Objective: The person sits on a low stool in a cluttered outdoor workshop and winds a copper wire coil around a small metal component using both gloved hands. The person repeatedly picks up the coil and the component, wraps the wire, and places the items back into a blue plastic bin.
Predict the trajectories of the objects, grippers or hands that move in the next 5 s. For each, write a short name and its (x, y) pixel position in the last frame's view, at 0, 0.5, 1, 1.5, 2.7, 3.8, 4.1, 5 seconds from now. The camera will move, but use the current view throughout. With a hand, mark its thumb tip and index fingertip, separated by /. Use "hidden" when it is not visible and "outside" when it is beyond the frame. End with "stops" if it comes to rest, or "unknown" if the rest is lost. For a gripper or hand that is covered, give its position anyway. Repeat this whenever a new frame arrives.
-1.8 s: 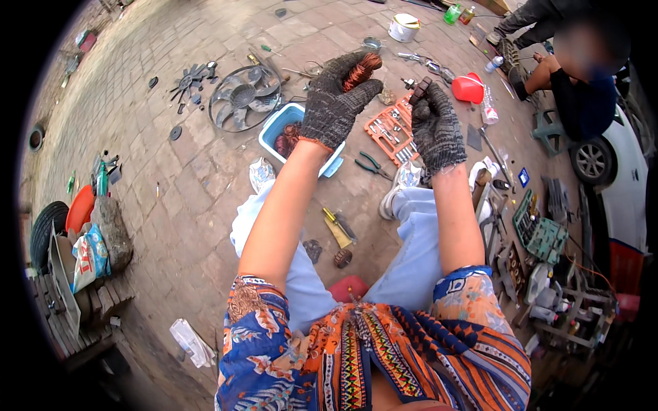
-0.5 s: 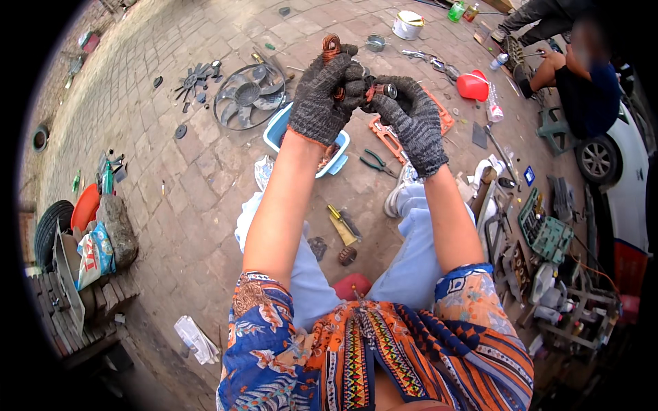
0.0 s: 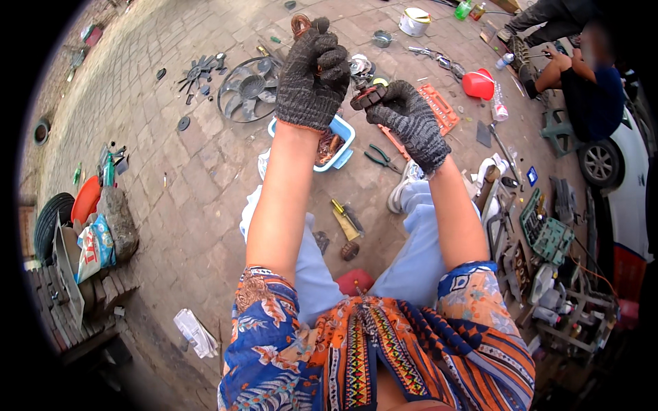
copper wire coil: (302, 31) (323, 28) (334, 24) (342, 20) outside outside (230, 14) (236, 29)
small metal motor armature: (369, 97) (374, 102) (378, 107) (375, 115) (389, 93) (375, 88) (418, 67) (423, 102)
left hand: (307, 34)/(322, 20) (331, 34)/(346, 22) (339, 35)/(360, 26) (344, 31)/(367, 25) (285, 13)/outside (241, 23)/outside (257, 15)/(257, 2) (264, 22)/(263, 18)
right hand: (375, 111)/(376, 96) (362, 110)/(362, 86) (351, 108)/(359, 92) (360, 126)/(369, 87) (372, 98)/(392, 65) (362, 101)/(360, 62) (396, 77)/(415, 47) (396, 121)/(426, 82)

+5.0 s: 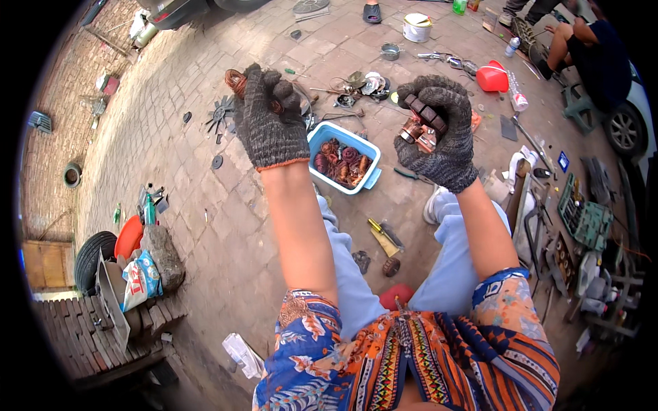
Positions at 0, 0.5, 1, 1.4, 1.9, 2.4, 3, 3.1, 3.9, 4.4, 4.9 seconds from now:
copper wire coil: (237, 83) (282, 56) hidden hidden hidden hidden hidden hidden hidden (326, 76) (303, 76)
small metal motor armature: (422, 117) (377, 131) (344, 189) (352, 197) (394, 212) (397, 203) (394, 208) (392, 209) (388, 208) (407, 213) (434, 237)
left hand: (260, 73)/(259, 68) (290, 63)/(303, 48) (244, 82)/(254, 91) (270, 78)/(281, 94) (300, 61)/(313, 79) (312, 57)/(318, 75) (322, 85)/(324, 93) (319, 84)/(322, 92) (311, 87)/(314, 91) (342, 69)/(340, 73) (320, 70)/(322, 75)
right hand: (402, 140)/(419, 97) (368, 156)/(376, 115) (348, 182)/(340, 169) (357, 197)/(349, 193) (390, 182)/(381, 179) (414, 176)/(399, 168) (421, 150)/(413, 150) (417, 158)/(408, 152) (433, 166)/(421, 144) (421, 134)/(410, 132) (404, 117)/(393, 107)

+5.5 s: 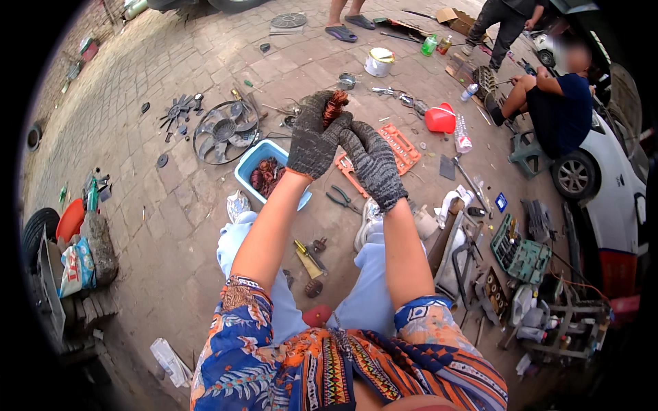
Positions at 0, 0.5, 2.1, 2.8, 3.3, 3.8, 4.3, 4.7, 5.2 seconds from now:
copper wire coil: (334, 107) (328, 107) (342, 113) (350, 116) (351, 111) (331, 107) (339, 155) (329, 137) (343, 157)
left hand: (346, 113)/(339, 97) (344, 116)/(334, 101) (347, 127)/(339, 98) (352, 130)/(347, 105) (347, 127)/(345, 102) (333, 116)/(331, 98) (343, 160)/(349, 112) (332, 147)/(331, 115) (330, 155)/(335, 142)
right hand: (348, 135)/(345, 123) (359, 130)/(355, 126) (364, 126)/(366, 121) (365, 126)/(366, 123) (364, 128)/(362, 124) (357, 131)/(347, 133) (353, 158)/(349, 143) (347, 157)/(338, 148) (351, 160)/(343, 152)

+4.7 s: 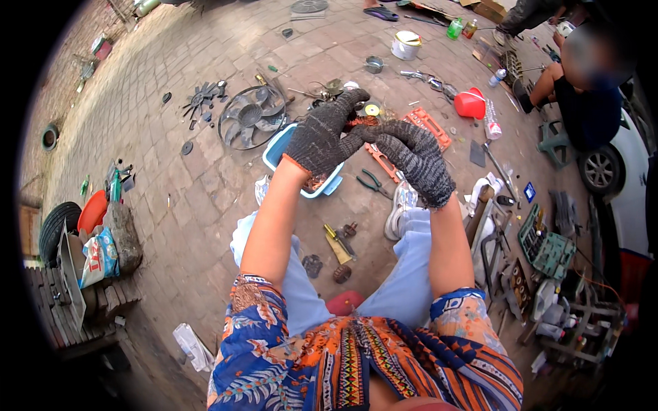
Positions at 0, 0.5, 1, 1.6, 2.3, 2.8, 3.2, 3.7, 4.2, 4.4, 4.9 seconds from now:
copper wire coil: (363, 121) (378, 143) (358, 115) (359, 122) (368, 152) (378, 121) (374, 119) (369, 117) (372, 121) (373, 122) (376, 125)
small metal motor armature: (350, 230) (351, 230) (346, 229) (348, 232) (345, 230) (338, 224) (336, 222) (328, 208) (338, 205) (351, 206) (339, 207)
left hand: (367, 132)/(365, 98) (366, 141)/(371, 127) (359, 119)/(352, 108) (358, 135)/(360, 106) (374, 159)/(368, 131) (366, 127)/(372, 113) (368, 157)/(354, 140) (363, 117)/(366, 112) (376, 187)/(363, 169) (374, 164)/(361, 141) (368, 137)/(368, 108)
right hand: (383, 143)/(373, 133) (386, 145)/(377, 137) (375, 142)/(371, 135) (370, 149)/(366, 145) (385, 141)/(379, 135) (368, 148)/(364, 147) (389, 145)/(377, 140) (375, 158)/(363, 141) (386, 132)/(383, 129) (388, 128)/(383, 127) (378, 156)/(372, 160)

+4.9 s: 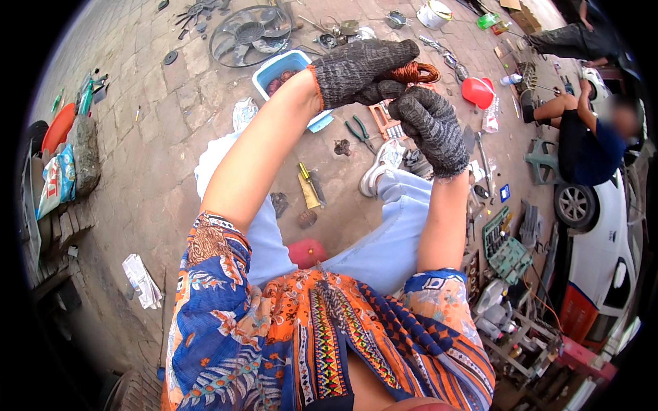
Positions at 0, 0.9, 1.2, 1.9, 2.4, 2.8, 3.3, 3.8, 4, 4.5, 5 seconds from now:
copper wire coil: (413, 73) (402, 75) (392, 107) (391, 86) (403, 69) (381, 109) (384, 119) (394, 32) (375, 22) (363, 15) (350, 14)
small metal motor armature: (342, 148) (364, 149) (337, 144) (362, 151) (363, 135) (371, 136) (367, 118) (354, 107) (355, 110) (348, 124) (353, 110)
left hand: (399, 82)/(411, 53) (385, 89)/(402, 48) (371, 110)/(404, 84) (368, 88)/(400, 61) (379, 75)/(404, 46) (374, 96)/(372, 86) (382, 103)/(385, 89) (388, 14)/(404, 33) (372, 11)/(398, 16) outside outside
right hand: (406, 106)/(395, 108) (401, 102)/(391, 106) (407, 114)/(406, 95) (410, 115)/(407, 102) (389, 125)/(376, 115) (408, 111)/(398, 103) (405, 113)/(404, 101) (366, 123)/(368, 94) (344, 127)/(356, 90) (336, 145)/(338, 105) (347, 125)/(352, 97)

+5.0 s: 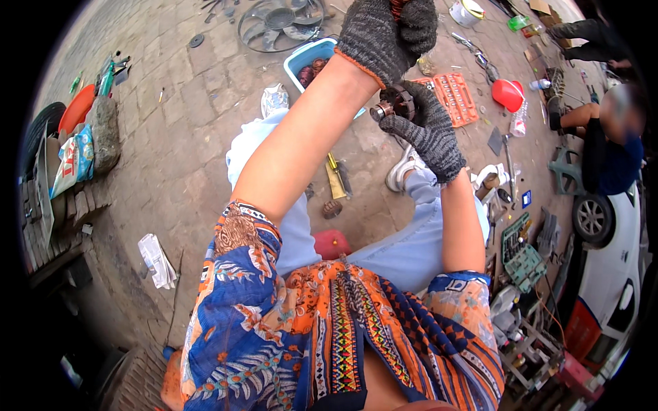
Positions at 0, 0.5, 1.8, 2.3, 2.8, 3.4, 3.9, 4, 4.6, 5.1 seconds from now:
copper wire coil: (397, 7) outside outside outside outside hidden hidden hidden hidden hidden
small metal motor armature: (393, 105) (411, 98) (416, 93) (397, 109) (376, 133) (348, 167) (355, 151) (359, 149) (378, 138) (382, 137)
right hand: (387, 119)/(391, 91) (413, 102)/(399, 84) (392, 123)/(409, 60) (406, 84)/(387, 92) (437, 66)/(421, 62) (345, 191)/(324, 157) (336, 173)/(333, 135) (361, 152)/(348, 132) (367, 155)/(371, 120) (374, 155)/(364, 125)

